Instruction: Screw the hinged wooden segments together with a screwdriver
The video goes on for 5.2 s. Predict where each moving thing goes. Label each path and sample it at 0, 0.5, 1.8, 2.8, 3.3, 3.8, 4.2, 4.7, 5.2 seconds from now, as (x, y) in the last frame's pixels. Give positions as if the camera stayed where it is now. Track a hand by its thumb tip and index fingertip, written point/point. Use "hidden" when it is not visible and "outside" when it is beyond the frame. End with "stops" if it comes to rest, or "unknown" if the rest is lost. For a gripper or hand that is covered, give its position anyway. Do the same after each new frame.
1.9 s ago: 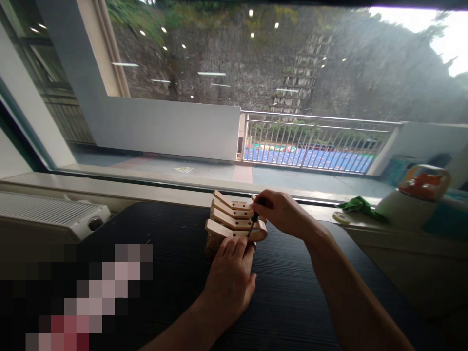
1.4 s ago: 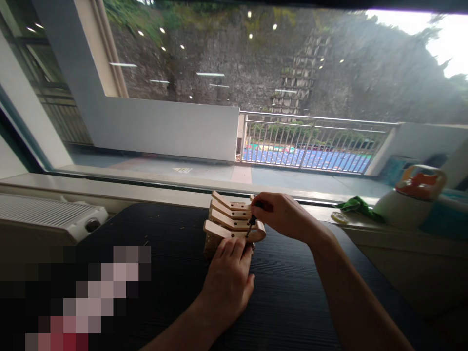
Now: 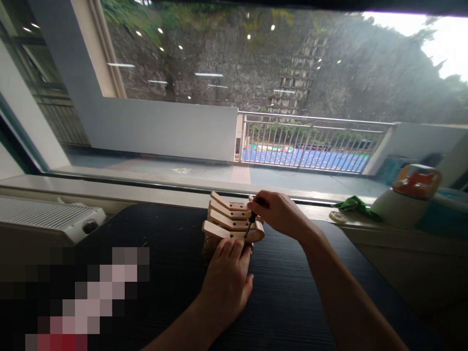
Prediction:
red and black screwdriver: (252, 217) (253, 217) (250, 219) (245, 215) (252, 237) outside outside (302, 335) outside
hinged wooden segment assembly: (231, 226) (232, 226) (232, 226) (231, 224) (237, 238) (256, 323) (255, 332) (258, 344) (260, 340)
left hand: (251, 272)/(254, 245) (253, 273)/(255, 245) (253, 273)/(255, 245) (231, 247)/(238, 233) (236, 263)/(245, 256) outside outside outside outside
right hand: (250, 204)/(254, 209) (250, 204)/(255, 209) (246, 208)/(250, 213) (247, 218)/(243, 218) (257, 241)/(253, 240) outside outside outside/(298, 318) outside

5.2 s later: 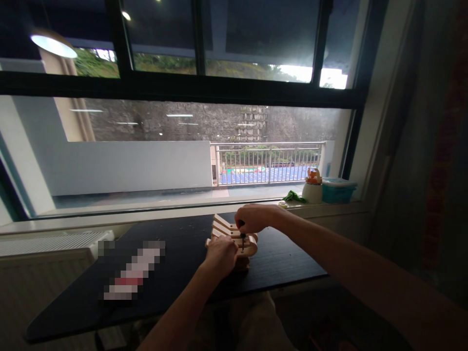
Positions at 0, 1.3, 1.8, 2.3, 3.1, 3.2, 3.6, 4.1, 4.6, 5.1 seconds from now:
left hand: (238, 251)/(233, 257) (241, 274)/(246, 258) (244, 271)/(250, 254) stops

